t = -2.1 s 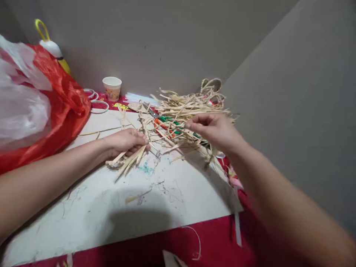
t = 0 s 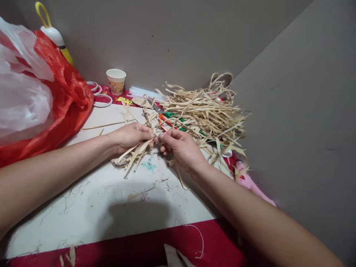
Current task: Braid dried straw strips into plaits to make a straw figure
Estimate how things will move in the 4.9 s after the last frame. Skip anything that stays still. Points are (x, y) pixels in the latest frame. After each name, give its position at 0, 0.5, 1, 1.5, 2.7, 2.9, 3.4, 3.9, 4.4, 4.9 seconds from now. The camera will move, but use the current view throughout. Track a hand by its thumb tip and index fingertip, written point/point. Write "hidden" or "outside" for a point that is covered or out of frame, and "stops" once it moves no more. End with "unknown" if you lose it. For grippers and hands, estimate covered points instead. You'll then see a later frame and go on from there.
left hand: (155, 138)/(157, 141) (157, 140)/(154, 146) (156, 140)/(152, 147) (154, 141)/(152, 148) (149, 139)/(149, 147) (153, 144)/(154, 152) (157, 152)/(158, 155) (157, 142)/(157, 142) (156, 143)/(154, 143) (156, 142)/(151, 146)
right hand: (158, 135)/(163, 141) (158, 140)/(154, 149) (158, 141)/(160, 150) (153, 138)/(165, 145) (152, 141)/(153, 145) (154, 139)/(161, 142) (155, 139)/(168, 146) (157, 139)/(159, 144) (155, 142)/(156, 145) (153, 141)/(156, 149)

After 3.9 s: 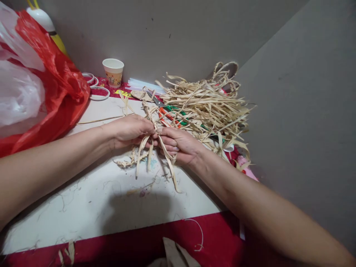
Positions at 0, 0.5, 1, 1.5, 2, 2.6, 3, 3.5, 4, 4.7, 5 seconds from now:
left hand: (155, 136)/(156, 136) (155, 137)/(152, 138) (155, 137)/(150, 140) (153, 136)/(144, 138) (155, 136)/(151, 143) (156, 132)/(150, 136) (157, 127)/(147, 128) (157, 131)/(149, 135) (156, 131)/(147, 137) (155, 132)/(150, 137) (152, 140)/(146, 141)
right hand: (156, 133)/(158, 138) (154, 136)/(155, 140) (152, 135)/(155, 144) (154, 139)/(164, 145) (155, 142)/(156, 149) (151, 138)/(151, 152) (179, 115)/(178, 130) (151, 136)/(155, 136) (152, 133)/(164, 135) (152, 130)/(161, 138) (151, 137)/(159, 143)

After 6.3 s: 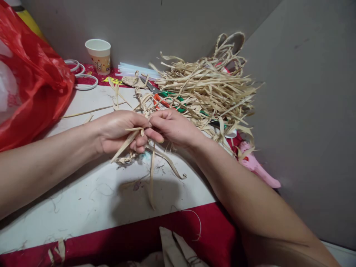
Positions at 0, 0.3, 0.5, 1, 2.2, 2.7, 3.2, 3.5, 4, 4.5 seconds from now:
braided straw figure: (148, 125) (149, 125) (146, 124) (145, 127) (157, 116) (153, 118) stops
left hand: (154, 129)/(159, 135) (154, 131)/(158, 134) (155, 133)/(160, 130) (157, 135)/(160, 127) (160, 112)/(151, 115) (154, 120)/(157, 121) (154, 123)/(146, 123) (147, 123)/(143, 125) (150, 133)/(152, 140) (133, 105)/(135, 107)
right hand: (147, 125)/(158, 133) (149, 124)/(158, 126) (147, 122)/(160, 123) (145, 123)/(155, 126) (152, 111)/(164, 117) (148, 112)/(163, 120) (148, 112)/(163, 121) (148, 114)/(153, 122) (148, 117)/(159, 122) (152, 113)/(157, 119)

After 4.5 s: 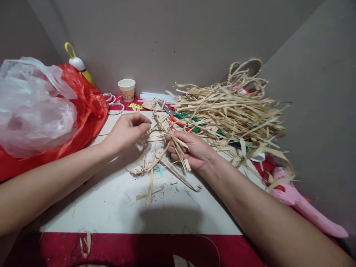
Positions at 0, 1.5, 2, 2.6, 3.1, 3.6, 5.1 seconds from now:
braided straw figure: (166, 139) (160, 143) (162, 143) (163, 142) (159, 139) (158, 136) (163, 142)
left hand: (152, 128)/(153, 130) (164, 145)/(160, 149) (162, 143)/(160, 149) (166, 142)/(157, 145) (160, 137)/(161, 140) (158, 132)/(156, 134) (165, 143)/(164, 148)
right hand: (166, 135)/(171, 139) (160, 147)/(161, 153) (168, 143)/(172, 151) (165, 146)/(166, 154) (155, 165)/(176, 179) (160, 143)/(163, 146) (166, 148)/(167, 148)

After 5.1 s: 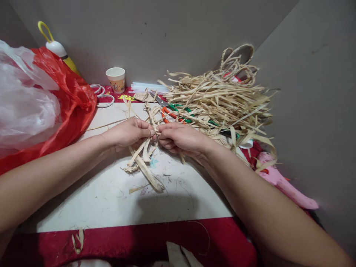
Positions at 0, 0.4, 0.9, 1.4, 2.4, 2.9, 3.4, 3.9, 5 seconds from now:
short straw strip: (103, 134) (103, 134) (103, 134) (103, 134) (103, 134) (103, 134) (87, 152) (75, 155) (57, 152)
left hand: (157, 135)/(155, 140) (155, 140)/(153, 143) (152, 140)/(155, 144) (159, 146)/(164, 143) (127, 139)/(119, 148) (97, 134)/(91, 139) (99, 130)/(99, 132) (92, 132)/(96, 132) (94, 135)/(93, 137)
right hand: (158, 140)/(158, 140) (153, 135)/(164, 140) (153, 137)/(157, 144) (150, 140)/(165, 143) (154, 137)/(159, 139) (155, 133)/(163, 137) stops

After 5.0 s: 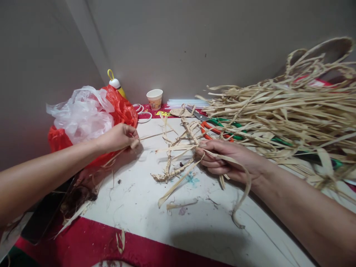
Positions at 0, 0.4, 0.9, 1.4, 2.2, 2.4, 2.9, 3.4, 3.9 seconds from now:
long thin straw strip: (155, 136) (155, 135) (155, 134) (126, 134) (163, 154) (166, 156) (166, 166) (166, 176) (161, 177)
left hand: (139, 145)/(137, 147) (150, 130)/(151, 133) (152, 135)/(153, 138) (145, 133)/(145, 135) (187, 137)/(182, 142) (189, 140)/(185, 145) (185, 145)/(185, 147) (191, 147)/(189, 153) (187, 152)/(188, 163)
right hand: (197, 149)/(210, 155) (197, 148)/(207, 154) (196, 148)/(206, 153) (195, 149)/(206, 155) (194, 149)/(201, 154) (194, 149)/(200, 154) (192, 151)/(199, 156) (190, 149)/(196, 157) (188, 152)/(195, 160)

